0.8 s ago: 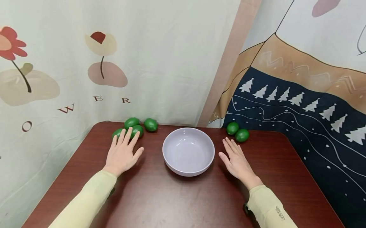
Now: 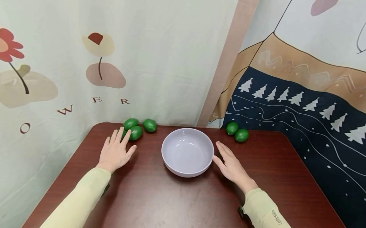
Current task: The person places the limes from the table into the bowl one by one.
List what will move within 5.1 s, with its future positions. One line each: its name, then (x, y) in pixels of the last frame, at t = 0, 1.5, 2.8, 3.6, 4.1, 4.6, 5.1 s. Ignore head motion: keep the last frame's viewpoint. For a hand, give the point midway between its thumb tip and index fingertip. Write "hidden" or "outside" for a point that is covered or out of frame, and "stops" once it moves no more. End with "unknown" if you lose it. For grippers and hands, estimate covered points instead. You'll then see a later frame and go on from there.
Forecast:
green lime: hidden (121, 135) (122, 141) (123, 145) (124, 145) (125, 144) (129, 144)
left hand: (127, 138) (116, 135) (116, 141) (118, 145) (118, 145) (120, 145) (123, 144)

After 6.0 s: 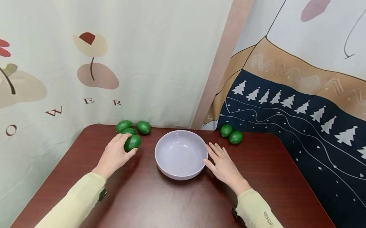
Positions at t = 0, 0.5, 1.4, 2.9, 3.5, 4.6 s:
green lime: (132, 143) (137, 142) (144, 142) (156, 143) (162, 146) (168, 150)
left hand: (128, 143) (132, 142) (139, 142) (152, 143) (158, 147) (165, 151)

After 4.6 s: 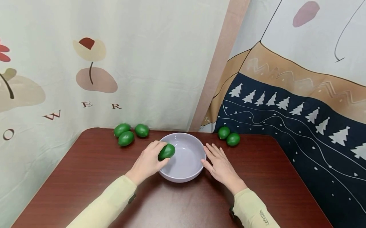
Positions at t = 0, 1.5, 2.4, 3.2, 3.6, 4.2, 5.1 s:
green lime: (166, 152) (171, 157) (171, 159) (170, 161) stops
left hand: (163, 153) (167, 158) (166, 161) (165, 155) (163, 153) (158, 149) (148, 147)

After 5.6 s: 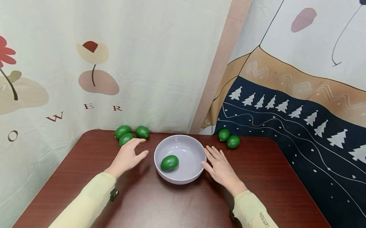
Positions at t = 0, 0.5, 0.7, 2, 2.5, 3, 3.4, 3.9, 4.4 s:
left hand: (141, 146) (132, 142) (130, 142) (122, 137) (121, 138) (123, 138) (124, 140) stops

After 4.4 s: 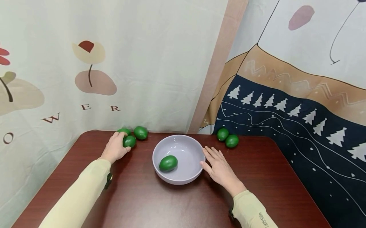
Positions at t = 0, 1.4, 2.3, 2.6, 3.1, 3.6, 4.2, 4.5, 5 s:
green lime: (129, 142) (135, 141) (144, 140) (146, 139) (151, 138) (154, 137) (159, 138) (161, 138) (164, 140)
left hand: (123, 141) (130, 141) (138, 139) (141, 139) (146, 138) (150, 137) (154, 137) (156, 138) (159, 139)

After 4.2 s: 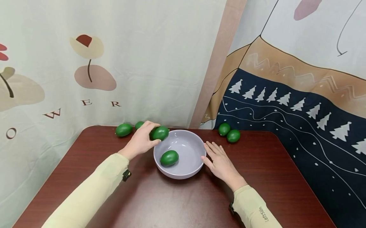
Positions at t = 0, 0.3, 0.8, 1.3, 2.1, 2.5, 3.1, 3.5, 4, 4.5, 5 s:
green lime: (160, 134) (162, 134) (165, 136) (168, 138) (173, 142) (175, 143) (175, 143) stops
left hand: (154, 133) (157, 133) (160, 135) (163, 138) (169, 141) (170, 142) (171, 143) (170, 143) (170, 144) (169, 144) (167, 140)

